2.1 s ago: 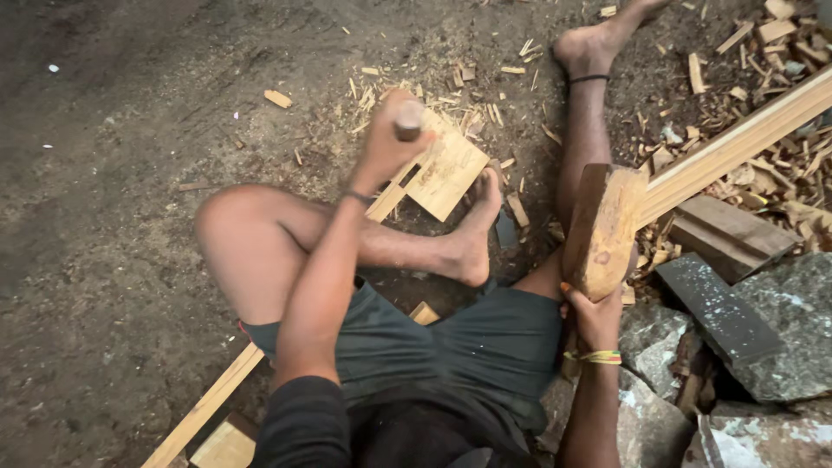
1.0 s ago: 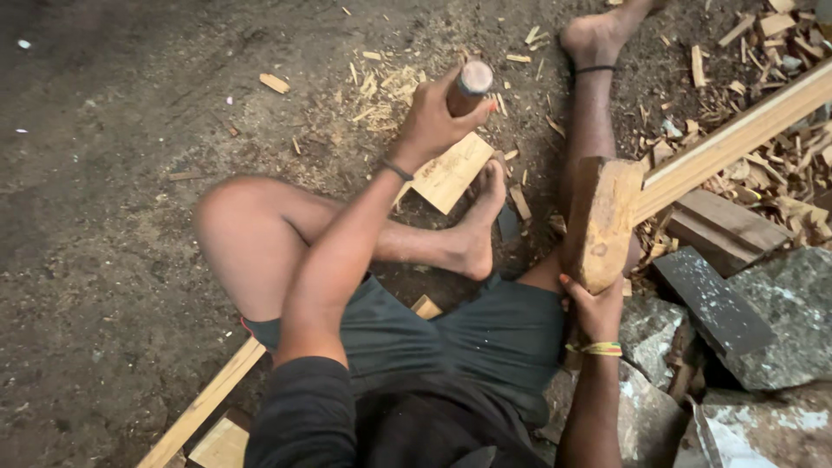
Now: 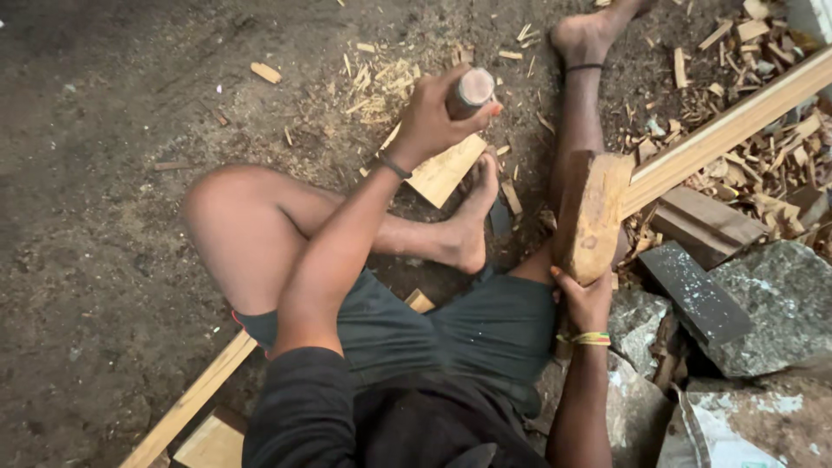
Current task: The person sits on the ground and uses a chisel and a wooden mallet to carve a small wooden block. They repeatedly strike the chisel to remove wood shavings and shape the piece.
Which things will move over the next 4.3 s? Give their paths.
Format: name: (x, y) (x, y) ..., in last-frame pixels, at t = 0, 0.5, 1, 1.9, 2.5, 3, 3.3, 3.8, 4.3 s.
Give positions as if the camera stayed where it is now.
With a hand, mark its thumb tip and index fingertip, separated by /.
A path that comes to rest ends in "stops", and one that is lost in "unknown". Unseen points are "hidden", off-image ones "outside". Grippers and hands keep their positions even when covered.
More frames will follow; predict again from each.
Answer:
chisel with dark brown handle and green band: (465, 100) (467, 92) (463, 63) (466, 116) (447, 111) (443, 111) (464, 111) (494, 154) (461, 117)
wooden mallet: (591, 226) (588, 225) (601, 227) (557, 145) (624, 200) (592, 206) (601, 202) (580, 197) (637, 197)
left hand: (497, 110)/(478, 75) (497, 111)/(480, 71) (493, 76)/(477, 51) (489, 129)/(477, 98) (482, 137)/(462, 92) (472, 133)/(464, 121) (486, 138)/(477, 113) (500, 178)/(508, 150) (484, 150)/(478, 123)
right hand: (554, 268)/(577, 256) (552, 269)/(580, 257) (556, 273)/(584, 260) (540, 215)/(592, 176) (566, 254)/(584, 243) (555, 259)/(577, 245) (556, 256)/(586, 240) (547, 252)/(584, 231) (566, 249)/(615, 238)

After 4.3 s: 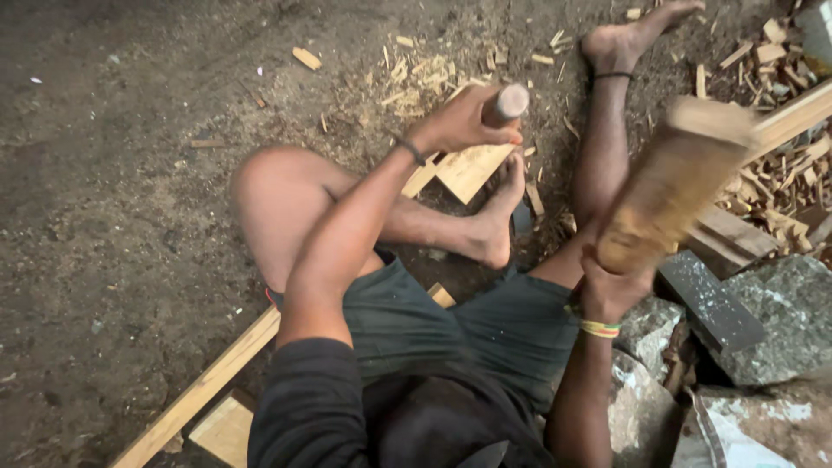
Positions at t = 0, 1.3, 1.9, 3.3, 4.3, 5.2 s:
chisel with dark brown handle and green band: (498, 112) (511, 115) (497, 121) hidden (500, 132) (492, 136)
wooden mallet: (663, 198) hidden (667, 155) (551, 178) (577, 176) (696, 131)
left hand: (519, 145)/(513, 119) (526, 144)/(527, 102) (507, 146)/(506, 118) (500, 161)/(509, 132) (510, 159)/(515, 118) (506, 157)/(507, 118)

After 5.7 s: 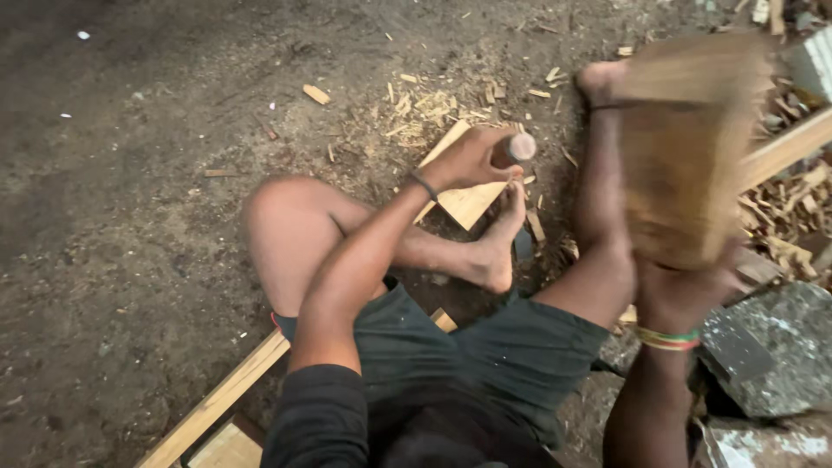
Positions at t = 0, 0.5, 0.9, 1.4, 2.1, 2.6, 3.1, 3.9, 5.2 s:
chisel with dark brown handle and green band: (507, 152) (497, 157) (497, 157) (337, 68) hidden hidden (389, 159) stops
wooden mallet: (686, 166) (593, 167) (565, 163) (564, 149) (576, 134) (576, 134) (576, 134) (554, 144) (518, 186)
chisel with pale-topped wooden handle: hidden hidden hidden hidden (524, 213) (572, 195) (541, 162) (486, 151) (511, 191)
left hand: (518, 174)/(521, 140) (512, 178)/(511, 146) (511, 175)/(510, 148) (376, 69)/(360, 67) (412, 149)/(398, 117) (469, 168)/(468, 116) (558, 189)/(576, 153) (513, 165)/(500, 152) (521, 217)/(517, 194)
right hand: (627, 238)/(696, 217) (580, 230)/(652, 199) (565, 230)/(613, 192) (551, 204)/(576, 189) (517, 218)/(526, 214) (554, 202)/(567, 197) (528, 185)/(537, 170) (544, 193)/(575, 182) (488, 244)/(488, 249)

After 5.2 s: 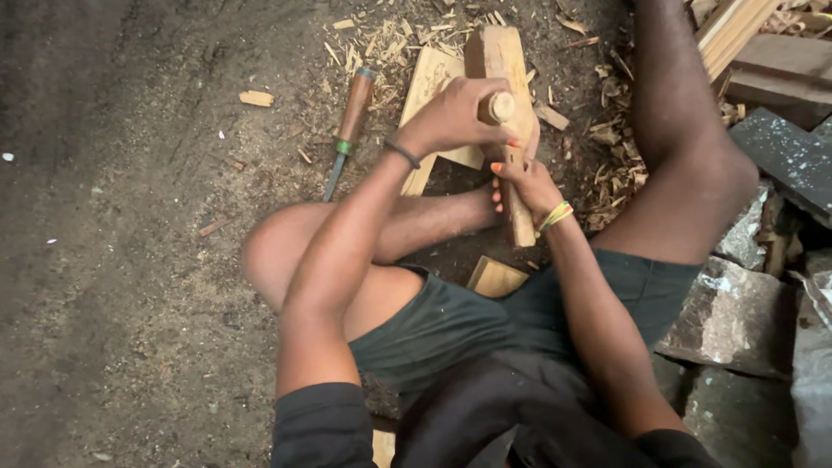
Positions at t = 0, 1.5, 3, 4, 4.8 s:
wooden mallet: (507, 86) (491, 94) (675, 95) (718, 185) (681, 158)
chisel with pale-topped wooden handle: (494, 110) (492, 129) (493, 120) (481, 136) (482, 122)
left hand: (515, 140)/(504, 108) (502, 150)/(504, 114) (505, 148)/(511, 122) (492, 160)/(498, 127) (490, 147)/(496, 115)
right hand: (495, 168)/(499, 170) (489, 163)/(493, 168) (574, 193)/(579, 186) (604, 198)/(631, 191) (583, 198)/(607, 192)

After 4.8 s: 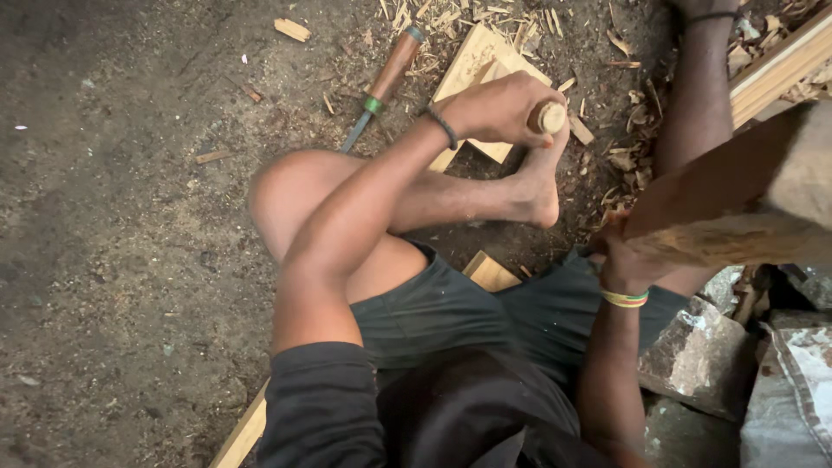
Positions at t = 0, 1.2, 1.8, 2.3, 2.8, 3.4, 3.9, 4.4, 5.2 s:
wooden mallet: (728, 202) (647, 153) (611, 129) (603, 138) (698, 139) (680, 128) (695, 122) (644, 105) (567, 45)
chisel with pale-topped wooden handle: (543, 118) (555, 98) (538, 117) (531, 115) (524, 112) (525, 101) (513, 101) (517, 72) (532, 89)
left hand: (546, 146)/(559, 115) (560, 131)/(560, 108) (547, 142)/(550, 117) (541, 140)/(556, 108) (528, 145)/(535, 120) (533, 133)/(532, 110) (517, 134)/(515, 113) (539, 98)/(522, 89) (557, 115)/(542, 89)
right hand: (615, 217)/(640, 217) (590, 223)/(634, 196) (596, 209)/(661, 185) (600, 194)/(649, 177) (606, 198)/(664, 181) (613, 198)/(646, 179) (590, 194)/(640, 179) (584, 189)/(633, 161) (557, 126)/(575, 116)

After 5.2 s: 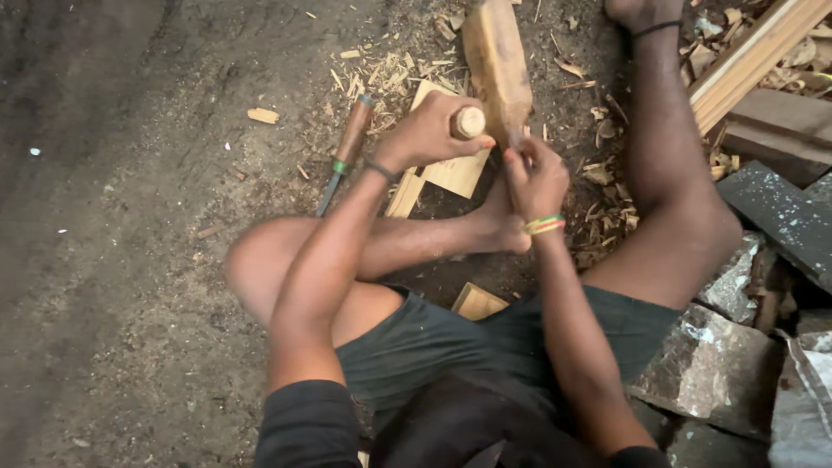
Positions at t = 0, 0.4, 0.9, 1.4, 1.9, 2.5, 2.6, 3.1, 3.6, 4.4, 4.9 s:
chisel with pale-topped wooden handle: (464, 125) (487, 130) (481, 124) (486, 133) (484, 128) (486, 136) (483, 137) (482, 137) (481, 136) (491, 145) (492, 154)
left hand: (490, 144)/(475, 123) (502, 153)/(497, 133) (500, 147)/(494, 130) (497, 156)/(502, 134) (497, 153)/(506, 129) (498, 158)/(498, 132) (498, 157)/(499, 130) (498, 155)/(498, 128) (497, 156)/(495, 131) (500, 164)/(508, 141) (498, 170)/(503, 153)
right hand: (509, 152)/(524, 141) (506, 163)/(519, 151) (504, 164)/(517, 153) (503, 162)/(515, 149) (706, 55)/(681, 20) (639, 88)/(614, 73) (616, 95)/(594, 80) (548, 126)/(535, 116) (535, 156)/(531, 144) (542, 153)/(539, 138) (483, 78)/(482, 58)

